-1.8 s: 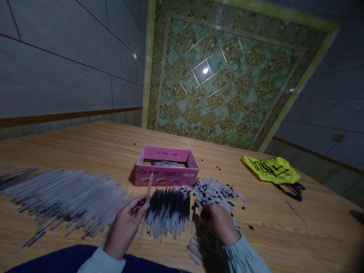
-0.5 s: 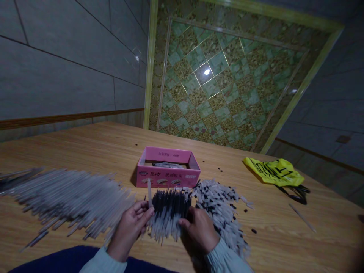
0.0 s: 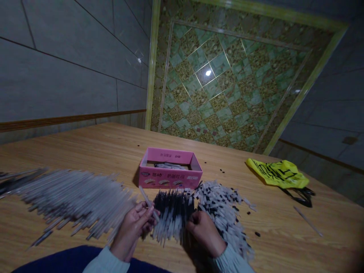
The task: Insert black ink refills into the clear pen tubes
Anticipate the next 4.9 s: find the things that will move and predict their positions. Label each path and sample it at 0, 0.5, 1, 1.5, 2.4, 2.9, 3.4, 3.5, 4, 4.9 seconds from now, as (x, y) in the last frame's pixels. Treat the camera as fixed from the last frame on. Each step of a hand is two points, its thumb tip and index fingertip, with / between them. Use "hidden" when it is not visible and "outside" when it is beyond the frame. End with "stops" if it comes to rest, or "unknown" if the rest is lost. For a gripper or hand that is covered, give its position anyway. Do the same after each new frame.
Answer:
clear pen tube: (150, 204) (147, 205) (149, 207) (149, 211) (149, 211) (150, 212) (152, 213) (153, 213) (152, 216) (153, 218)
black ink refill: (187, 218) (166, 238) (173, 240) hidden hidden hidden hidden hidden hidden hidden
small black end plug: hidden hidden hidden hidden hidden (181, 215) (178, 220) (178, 221) (173, 225) (173, 226)
left hand: (155, 207)/(153, 206) (152, 207)/(150, 205) (157, 210)/(154, 212) (153, 214)/(151, 211) (155, 214)/(152, 212) (158, 212)/(155, 214) (160, 213)/(157, 215) (160, 213)/(157, 215) (162, 214)/(158, 219) (164, 217)/(158, 222)
right hand: (191, 226)/(190, 230) (170, 259)/(179, 259) (172, 243)/(177, 248) (191, 203)/(193, 210) (196, 208)/(194, 206) (180, 218)/(180, 212) (182, 224)/(177, 218) (183, 224)/(178, 220) (174, 230)/(177, 227) (173, 230)/(175, 228)

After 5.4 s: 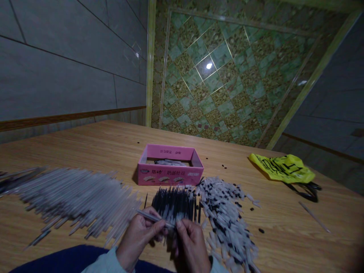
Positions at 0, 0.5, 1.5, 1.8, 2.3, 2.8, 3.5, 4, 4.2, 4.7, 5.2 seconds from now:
clear pen tube: (155, 219) (154, 217) (155, 218) (152, 211) (159, 208) (162, 208) (168, 218) (167, 220) (167, 222) (166, 222) (181, 160)
small black end plug: (176, 227) (173, 225) (175, 228) (167, 226) hidden hidden hidden hidden hidden hidden hidden
clear pen cap: hidden hidden hidden hidden hidden (192, 196) (188, 212) (184, 216) (183, 218) (179, 219) (191, 161)
left hand: (166, 220)/(159, 223) (165, 218)/(159, 222) (166, 223)/(161, 221) (160, 214)/(162, 209) (158, 211)/(164, 207) (159, 212)/(164, 208) (162, 219)/(166, 213) (162, 220)/(167, 219) (164, 222)/(167, 226) (163, 221)/(167, 223) (139, 215)/(134, 215)
right hand: (179, 220)/(174, 238) (174, 227)/(174, 234) (178, 221)/(174, 242) (194, 213)/(193, 214) (199, 202)/(191, 195) (193, 200)/(190, 196) (191, 211)/(189, 207) (187, 218)/(183, 213) (186, 220)/(181, 217) (184, 216)/(180, 218) (192, 162)/(192, 158)

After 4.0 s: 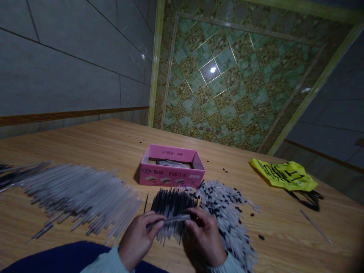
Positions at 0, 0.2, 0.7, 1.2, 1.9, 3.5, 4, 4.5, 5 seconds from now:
clear pen tube: (168, 221) (167, 223) (166, 223) (183, 162) hidden hidden hidden hidden hidden
clear pen cap: (184, 218) (183, 220) (179, 220) (193, 163) hidden hidden hidden hidden hidden
clear pen tube: hidden hidden hidden hidden hidden (152, 206) (154, 210) (152, 211) (150, 216)
black ink refill: hidden hidden hidden hidden hidden hidden (196, 210) (186, 216) (177, 217)
left hand: (163, 221)/(168, 220) (164, 222)/(167, 227) (163, 222)/(167, 224) (140, 215)/(135, 214) (130, 218)/(131, 215) (154, 210)/(154, 205) (155, 210)/(158, 207) (153, 211)/(159, 209) (155, 217)/(162, 216)
right hand: (188, 219)/(184, 214) (187, 221)/(181, 218) (185, 218)/(180, 220) (195, 164)/(194, 161) (191, 194)/(188, 191) (195, 219)/(199, 219) (198, 217)/(197, 217) (194, 220)/(190, 222) (195, 219)/(189, 221)

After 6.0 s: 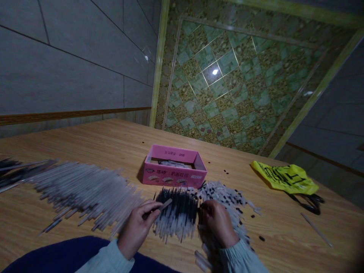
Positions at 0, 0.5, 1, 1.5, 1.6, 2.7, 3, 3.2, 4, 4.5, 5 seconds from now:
clear pen tube: (159, 210) (160, 211) (162, 215) (166, 218) (166, 219) (168, 222) (166, 222) (166, 222) (167, 223) (167, 223) (160, 211)
small black end plug: hidden hidden (188, 215) (185, 218) (184, 219) (185, 221) (184, 222) (183, 222) hidden hidden hidden
left hand: (160, 209)/(163, 207) (161, 212)/(166, 210) (162, 216)/(170, 214) (164, 220)/(172, 219) (164, 221)/(173, 219) (165, 223)/(173, 223) (164, 223)/(173, 223) (164, 222)/(172, 224) (165, 224)/(172, 226) (164, 225)/(172, 229) (162, 212)/(163, 207)
right hand: (207, 210)/(203, 209) (204, 211)/(202, 213) (192, 214)/(191, 209) (186, 221)/(187, 217) (186, 222)/(186, 217) (188, 219)/(188, 238) (186, 221)/(185, 229) (184, 223)/(184, 228) (186, 221)/(187, 235) (185, 222)/(189, 239) (203, 222)/(205, 226)

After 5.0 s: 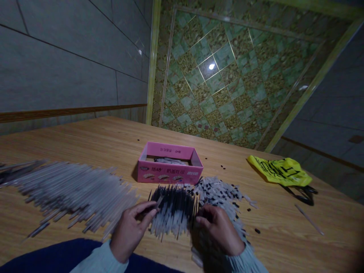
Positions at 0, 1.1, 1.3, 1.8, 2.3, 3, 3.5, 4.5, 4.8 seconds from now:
clear pen tube: (154, 209) (151, 207) (151, 207) (151, 207) (151, 207) (152, 210) (154, 213) (156, 219) (156, 216)
small black end plug: hidden (145, 188) (144, 188) (144, 188) (144, 188) (134, 195) (135, 201) (136, 207) (139, 202)
clear pen cap: hidden hidden hidden hidden (185, 254) (172, 227) stops
left hand: (157, 211)/(158, 205) (154, 205)/(150, 201) (153, 204)/(149, 200) (155, 204)/(150, 200) (155, 205)/(150, 201) (154, 205)/(148, 203) (157, 209)/(148, 209) (160, 217)/(153, 216) (160, 212)/(156, 209)
right hand: (199, 218)/(201, 222) (198, 237)/(189, 241) (200, 234)/(192, 235) (203, 255)/(198, 254) (193, 254)/(191, 254) (173, 228)/(171, 226) (175, 229)/(172, 224) (174, 229)/(175, 238) (172, 230)/(176, 237)

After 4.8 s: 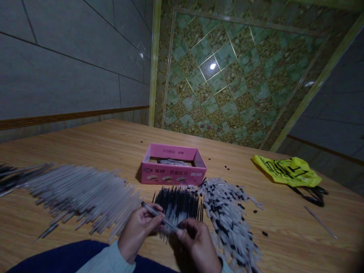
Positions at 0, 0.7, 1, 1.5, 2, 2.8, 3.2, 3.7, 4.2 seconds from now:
clear pen tube: (161, 218) (176, 161) (176, 164) hidden hidden hidden hidden hidden hidden
clear pen tube: hidden hidden (136, 212) (142, 199) (148, 200) (147, 205) (149, 207) (155, 216) (141, 200)
black ink refill: hidden hidden hidden hidden hidden (180, 236) (180, 234) (167, 225) hidden
left hand: (164, 214)/(160, 211) (129, 213)/(132, 212) (131, 214)/(132, 216) (144, 202)/(144, 198) (152, 204)/(152, 198) (149, 206)/(149, 205) (150, 208)/(150, 205) (154, 215)/(153, 210) (140, 204)/(146, 197)
right hand: (177, 232)/(181, 239) (187, 164)/(186, 163) (189, 167)/(186, 164) (192, 233)/(187, 239) (182, 239)/(180, 244) (192, 247)/(191, 248) (193, 245)/(191, 247) (185, 234)/(181, 224) (212, 210)/(207, 210)

